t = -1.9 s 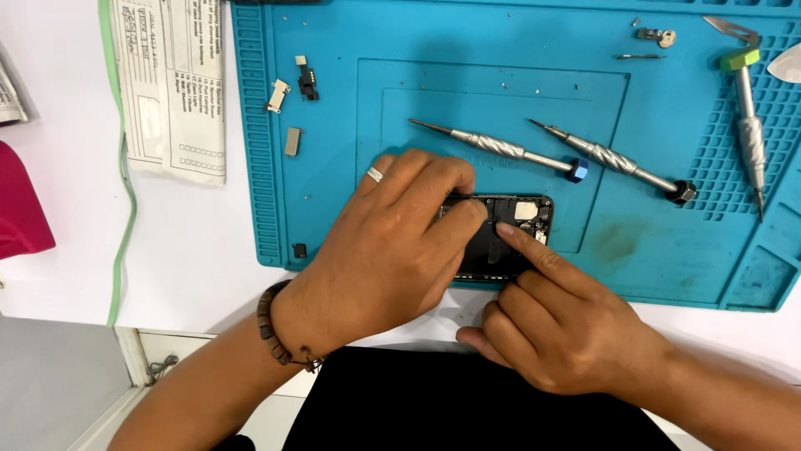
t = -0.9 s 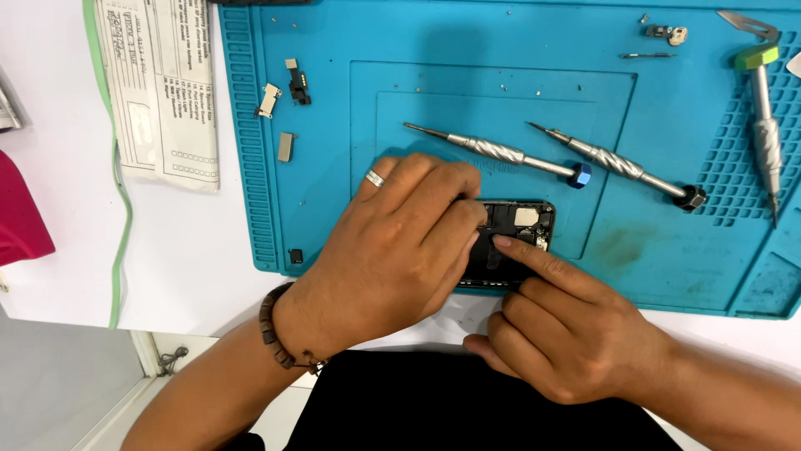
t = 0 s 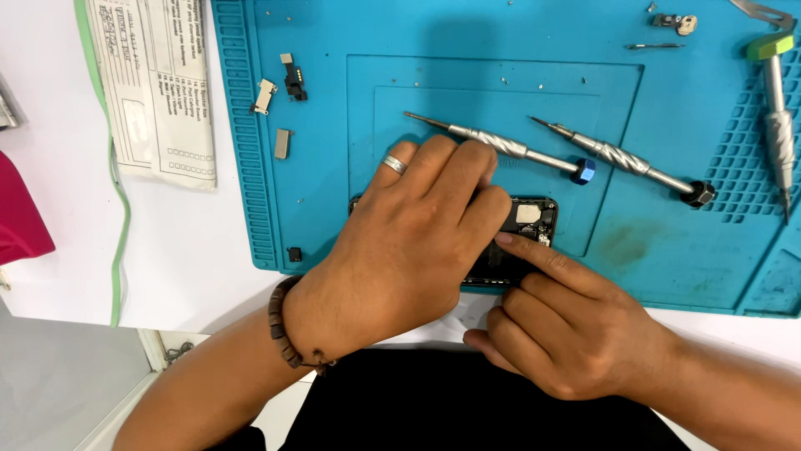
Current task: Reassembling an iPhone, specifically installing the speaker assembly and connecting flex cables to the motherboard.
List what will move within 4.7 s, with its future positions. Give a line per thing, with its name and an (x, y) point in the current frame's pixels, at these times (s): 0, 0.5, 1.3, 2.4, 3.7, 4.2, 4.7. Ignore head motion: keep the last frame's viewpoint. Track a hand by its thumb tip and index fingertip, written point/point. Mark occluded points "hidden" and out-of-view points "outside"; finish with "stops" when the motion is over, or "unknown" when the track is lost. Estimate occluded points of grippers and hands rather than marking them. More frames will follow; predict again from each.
left hand: (449, 206)/(473, 218) (439, 208)/(470, 214) (438, 232)/(452, 235) (414, 219)/(450, 239) (451, 220)/(458, 226) (445, 216)/(448, 241) (458, 210)/(467, 231)
right hand: (465, 334)/(514, 327) (462, 335)/(510, 325) (491, 354)/(519, 343) (582, 238)/(605, 222) (523, 231)/(538, 222) (568, 221)/(575, 211) (574, 225)/(585, 212)

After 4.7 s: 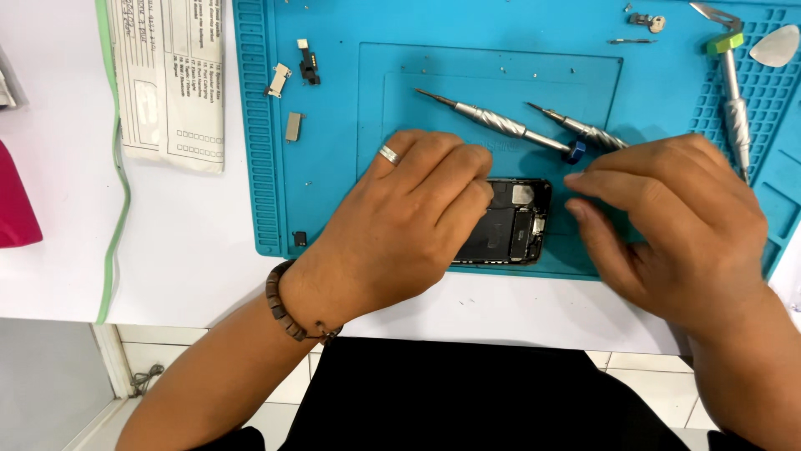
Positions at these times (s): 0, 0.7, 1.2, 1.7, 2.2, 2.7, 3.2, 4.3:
black loudspeaker module with silver patch: (517, 194) (519, 198) (501, 208) (383, 147) stops
left hand: (467, 180)/(472, 202) (477, 210)/(486, 184) (460, 208)/(480, 186) (346, 146)/(363, 136) (470, 197)/(471, 197) (472, 180)/(472, 202) (468, 185)/(464, 208) (451, 204)/(465, 200)
right hand: (567, 198)/(577, 185) (549, 207)/(563, 201) (524, 238)/(558, 208) (543, 201)/(535, 203) (592, 195)/(557, 204) (524, 215)/(530, 206) (496, 193)/(507, 204) (498, 181)/(509, 213)

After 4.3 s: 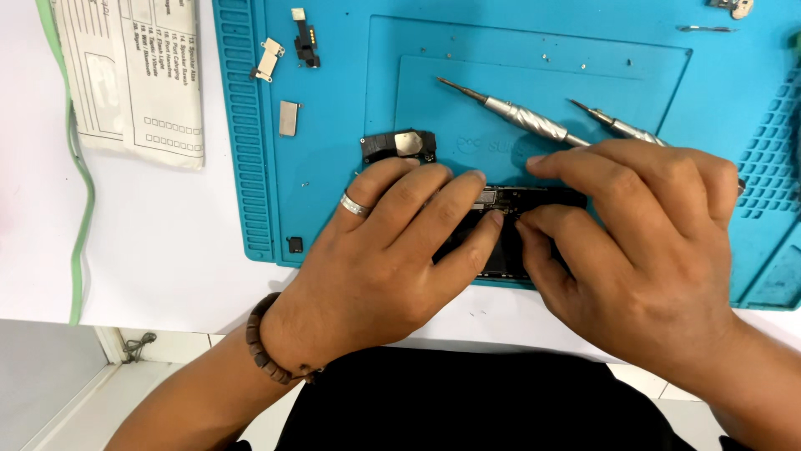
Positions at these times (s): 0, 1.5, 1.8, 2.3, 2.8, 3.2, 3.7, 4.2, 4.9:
left hand: (480, 222)/(496, 216) (499, 228)/(503, 207) (501, 230)/(500, 213) (503, 236)/(507, 216) (491, 229)/(499, 214) (491, 226)/(499, 212) (502, 230)/(505, 211) (503, 230)/(506, 211) (511, 233)/(505, 215)
right hand: (535, 193)/(544, 231) (530, 208)/(538, 217) (532, 207)/(538, 212) (531, 211)/(536, 214) (530, 212)/(539, 212) (534, 204)/(540, 212) (528, 205)/(542, 211) (528, 203)/(543, 210) (531, 210)/(538, 212)

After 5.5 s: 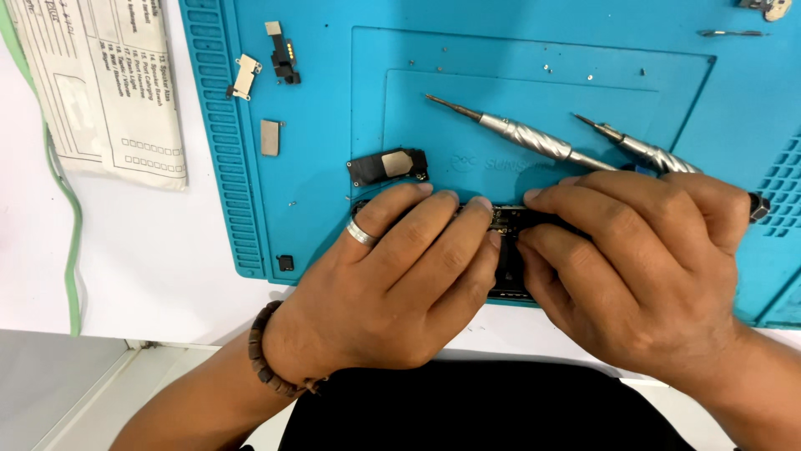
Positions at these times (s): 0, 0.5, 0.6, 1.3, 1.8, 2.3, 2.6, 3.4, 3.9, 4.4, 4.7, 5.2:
black loudspeaker module with silver patch: (387, 165) (387, 165) (387, 165) (387, 165) (387, 165) (387, 165) (387, 165) (387, 165) (392, 169) (497, 258) (545, 237) (557, 228)
left hand: (491, 264)/(495, 239) (498, 264)/(493, 244) (496, 264)/(495, 241) (493, 259)/(497, 239) (484, 257)/(500, 239) (481, 262)/(498, 256) (487, 277)/(507, 263) (365, 225)/(349, 154) (367, 193)/(400, 138) (507, 295)/(549, 246) (531, 266)/(573, 257) (542, 247)/(573, 253)
right hand: (526, 235)/(535, 234) (528, 231)/(536, 234) (528, 230)/(537, 235) (521, 239)/(533, 237) (531, 234)/(542, 237) (539, 222)/(545, 241) (538, 220)/(545, 244) (642, 217)/(649, 226) (654, 222)/(661, 232) (702, 216)/(713, 224) (712, 215)/(723, 222) (691, 222)/(697, 227)

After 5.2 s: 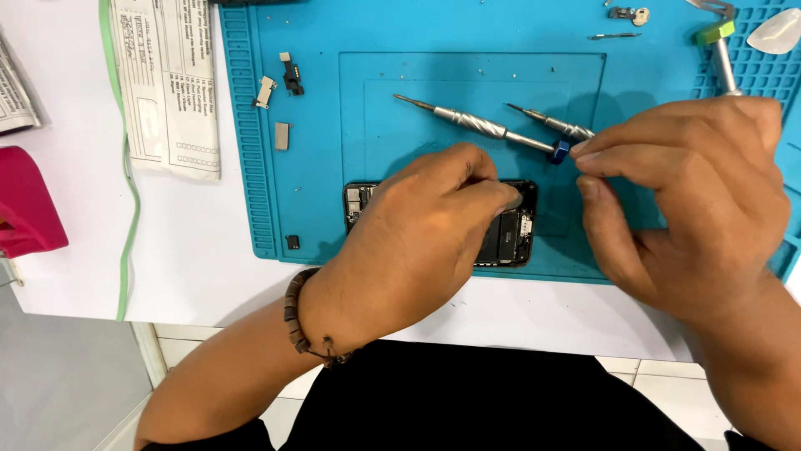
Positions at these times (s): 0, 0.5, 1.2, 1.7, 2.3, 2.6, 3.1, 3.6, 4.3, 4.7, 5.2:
black loudspeaker module with silver patch: (512, 198) (516, 189) (531, 209) (589, 228) (567, 229) (565, 232) (550, 231) (501, 213) (489, 224) stops
left hand: (486, 198)/(511, 201) (492, 192)/(487, 210) (508, 204)/(534, 188) (556, 255)/(575, 188) (552, 252)/(569, 181) (553, 241)/(571, 183) (542, 239)/(554, 190) (421, 221)/(422, 199) (438, 218)/(442, 204) (432, 202)/(447, 198) (438, 206)/(448, 199)
right hand: (588, 163)/(594, 166) (530, 195)/(529, 200) (521, 208)/(530, 189) (602, 225)/(576, 207) (585, 231)/(565, 211) (579, 234)/(561, 209) (573, 239)/(553, 210) (517, 216)/(508, 193) (502, 206)/(505, 189) stops

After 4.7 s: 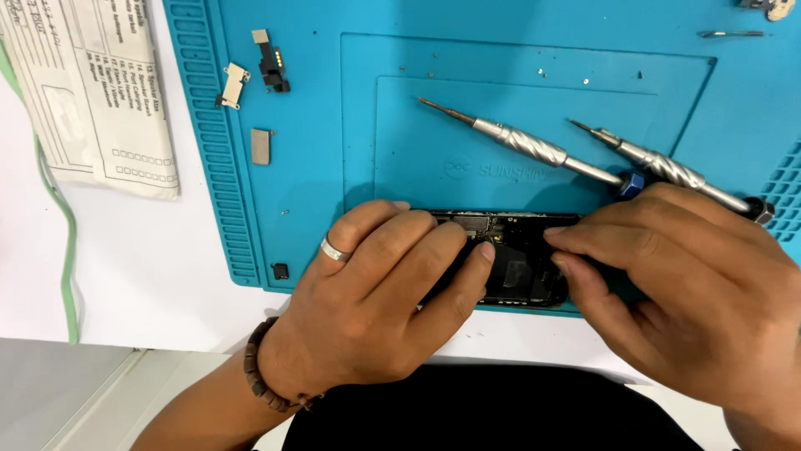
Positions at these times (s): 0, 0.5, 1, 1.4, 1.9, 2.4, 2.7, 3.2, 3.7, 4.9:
black loudspeaker module with silver patch: (523, 264) (523, 262) (522, 262) (523, 261) (519, 262) (522, 263) (524, 269) (537, 249) (545, 271) (558, 267)
left hand: (469, 263)/(487, 255) (474, 263)/(486, 252) (474, 261)/(486, 249) (485, 265)/(485, 251) (483, 261)/(484, 251) (489, 262)/(483, 252) (476, 266)/(485, 251) (492, 266)/(508, 266) (497, 269)/(506, 266) (494, 247)/(511, 252)
right hand: (557, 250)/(558, 238) (554, 252)/(558, 232) (555, 249)/(554, 233) (555, 250)/(554, 231) (550, 248)/(551, 231) (555, 254)/(557, 230) (556, 248)/(560, 239) (552, 244)/(576, 243) (563, 251)/(577, 248) (560, 417)/(603, 403)

